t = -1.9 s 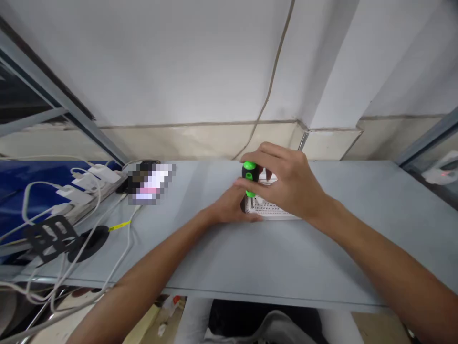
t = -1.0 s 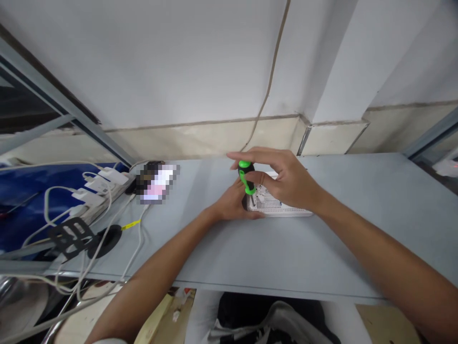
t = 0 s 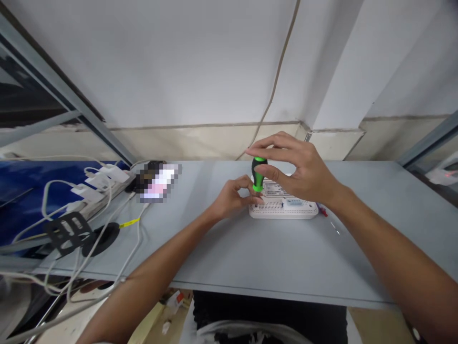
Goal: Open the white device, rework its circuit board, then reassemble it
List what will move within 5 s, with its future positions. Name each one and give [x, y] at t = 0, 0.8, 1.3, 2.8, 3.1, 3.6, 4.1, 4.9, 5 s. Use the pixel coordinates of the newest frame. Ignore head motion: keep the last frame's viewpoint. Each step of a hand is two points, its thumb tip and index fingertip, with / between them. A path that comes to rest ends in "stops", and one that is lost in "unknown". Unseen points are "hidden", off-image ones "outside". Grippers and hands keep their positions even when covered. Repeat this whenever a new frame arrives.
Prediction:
green and black screwdriver: [258, 178] [256, 187] [252, 185] [279, 158] [321, 136] [328, 200] [329, 201] [332, 202] [332, 202]
small dark screw: hidden hidden hidden [250, 192] [254, 186] [255, 189] [260, 192] [297, 176] [300, 175]
left hand: [265, 201]/[257, 198] [264, 202]/[255, 198] [265, 203]/[263, 201] [256, 197]/[254, 196] [256, 188]/[257, 190] [259, 191]/[254, 193] [266, 193]/[258, 197] [270, 218]/[272, 187] [269, 218]/[273, 188]
right hand: [256, 170]/[242, 157] [257, 168]/[242, 164] [258, 168]/[241, 163] [279, 141]/[274, 129] [318, 116]/[323, 97] [320, 187]/[317, 180] [263, 187]/[278, 193] [313, 159]/[318, 159] [317, 161]/[320, 161]

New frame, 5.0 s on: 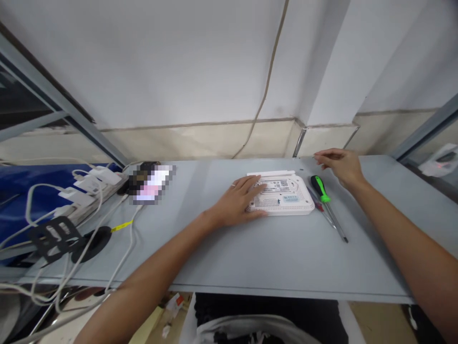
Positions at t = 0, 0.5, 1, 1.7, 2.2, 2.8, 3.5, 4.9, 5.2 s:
small purple screwdriver with red collar: [317, 203] [317, 203] [317, 203] [300, 182] [304, 176] [297, 180] [294, 185] [286, 203] [284, 204]
white device cover with label: [280, 193] [280, 193] [277, 196] [263, 187] [258, 182] stops
white device base with green circuit board: [281, 211] [281, 211] [278, 215] [262, 204] [258, 202] [257, 202] [258, 202] [252, 201] [254, 200]
small dark screw: [298, 172] [311, 167] stops
left hand: [267, 217]/[270, 186] [264, 217]/[269, 187] [259, 217]/[265, 188] [245, 195]/[260, 189] [252, 196]/[261, 187] [252, 197]/[261, 185] [251, 197]/[261, 184] [242, 179]/[241, 167] [242, 178]/[240, 167]
right hand: [314, 158]/[317, 158] [313, 167]/[311, 167] [318, 161]/[315, 162] [301, 166]/[293, 169] [310, 168]/[297, 162] [307, 171]/[295, 167] [307, 175]/[296, 173] [287, 204]/[288, 207] [280, 204]/[279, 215]

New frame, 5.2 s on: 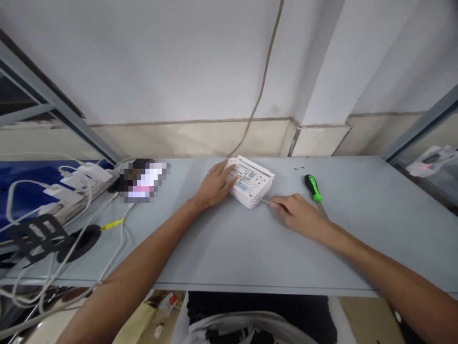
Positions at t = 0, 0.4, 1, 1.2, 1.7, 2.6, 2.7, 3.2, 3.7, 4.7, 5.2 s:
small purple screwdriver with red collar: [276, 204] [294, 190] [286, 190] [287, 190] [291, 191] [299, 192] [308, 189] [298, 205] [292, 209] [296, 219] [280, 214]
white device cover with label: [248, 181] [248, 181] [248, 181] [249, 181] [249, 181] [247, 184] [246, 186] [257, 184] [260, 184] [260, 188] [260, 188]
white device base with green circuit board: [246, 200] [246, 200] [247, 200] [247, 200] [248, 200] [246, 201] [245, 204] [260, 201] [262, 201] [264, 204] [264, 205]
left hand: [236, 178]/[234, 166] [236, 178]/[235, 166] [236, 178]/[235, 166] [236, 179]/[235, 166] [236, 178]/[236, 166] [235, 177]/[234, 169] [231, 170]/[230, 169] [247, 205]/[249, 175] [251, 210]/[251, 176] [252, 221]/[251, 181] [252, 222]/[252, 181]
right hand: [273, 204]/[271, 215] [284, 192]/[280, 197] [288, 188]/[283, 194] [289, 188]/[286, 195] [284, 188]/[281, 195] [291, 191]/[288, 192] [298, 185]/[295, 186] [283, 205]/[278, 204] [283, 204]/[279, 206] [283, 214]/[280, 218] [272, 217]/[272, 221]

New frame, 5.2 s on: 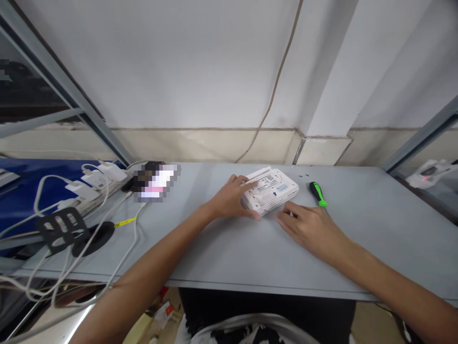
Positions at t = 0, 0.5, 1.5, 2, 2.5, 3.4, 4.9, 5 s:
small purple screwdriver with red collar: [289, 214] [296, 218] [312, 178] [300, 197] [314, 210] stops
white device cover with label: [269, 190] [271, 189] [267, 200] [262, 177] [250, 171] [269, 178] [270, 169] [275, 174]
white device base with green circuit board: [274, 204] [276, 204] [269, 219] [281, 207] stops
left hand: [261, 222]/[260, 183] [263, 221]/[260, 182] [267, 225]/[272, 193] [264, 203]/[264, 169] [249, 180]/[262, 167] [273, 206]/[270, 165] [278, 193]/[267, 161] [279, 197]/[269, 163]
right hand: [281, 216]/[281, 221] [280, 213]/[282, 222] [306, 175]/[304, 176] [293, 198]/[291, 197] [265, 168]/[263, 169] [273, 190]/[279, 190] [281, 185]/[288, 181] [285, 180]/[291, 179]

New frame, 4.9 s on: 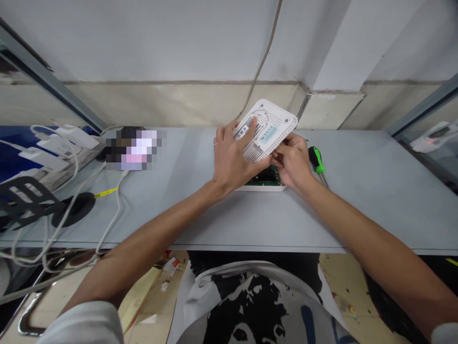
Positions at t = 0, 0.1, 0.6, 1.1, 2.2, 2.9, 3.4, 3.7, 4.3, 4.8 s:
white device cover with label: [262, 132] [268, 138] [243, 121] [254, 137] [282, 125] [273, 103] [288, 116] [278, 133] [287, 123] [265, 129]
left hand: [269, 160]/[259, 122] [270, 164]/[261, 126] [252, 147]/[235, 107] [256, 165]/[255, 125] [234, 150]/[237, 137] [242, 131]/[242, 139] [246, 132]/[244, 159] [233, 122]/[230, 159] [214, 106]/[218, 132] [235, 158]/[244, 157]
right hand: [273, 150]/[281, 145] [278, 144]/[285, 143] [261, 147]/[260, 150] [290, 145]/[288, 136] [310, 118]/[304, 129] [315, 129]/[317, 135] [297, 138]/[308, 118] [311, 129]/[324, 136] [312, 120]/[312, 121] [275, 116]/[275, 114]

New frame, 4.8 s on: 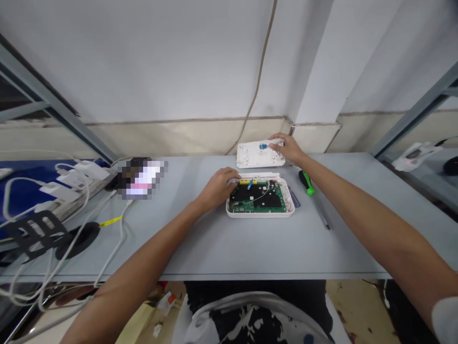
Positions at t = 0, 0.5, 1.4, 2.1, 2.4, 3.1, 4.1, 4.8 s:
small purple screwdriver with red collar: [295, 199] [295, 199] [295, 199] [302, 164] [292, 183] [285, 225] hidden [300, 219]
white device cover with label: [260, 154] [256, 166] stops
left hand: [235, 182]/[242, 181] [237, 181]/[244, 175] [240, 180]/[246, 177] [253, 196]/[257, 195] [252, 190]/[258, 184] [252, 186]/[257, 177] [249, 211]/[258, 176] [245, 207]/[264, 177]
right hand: [269, 143]/[269, 141] [269, 156]/[262, 154] [286, 175]/[282, 175] [296, 167]/[288, 160] [281, 186]/[283, 185] [284, 230]/[267, 232] unknown

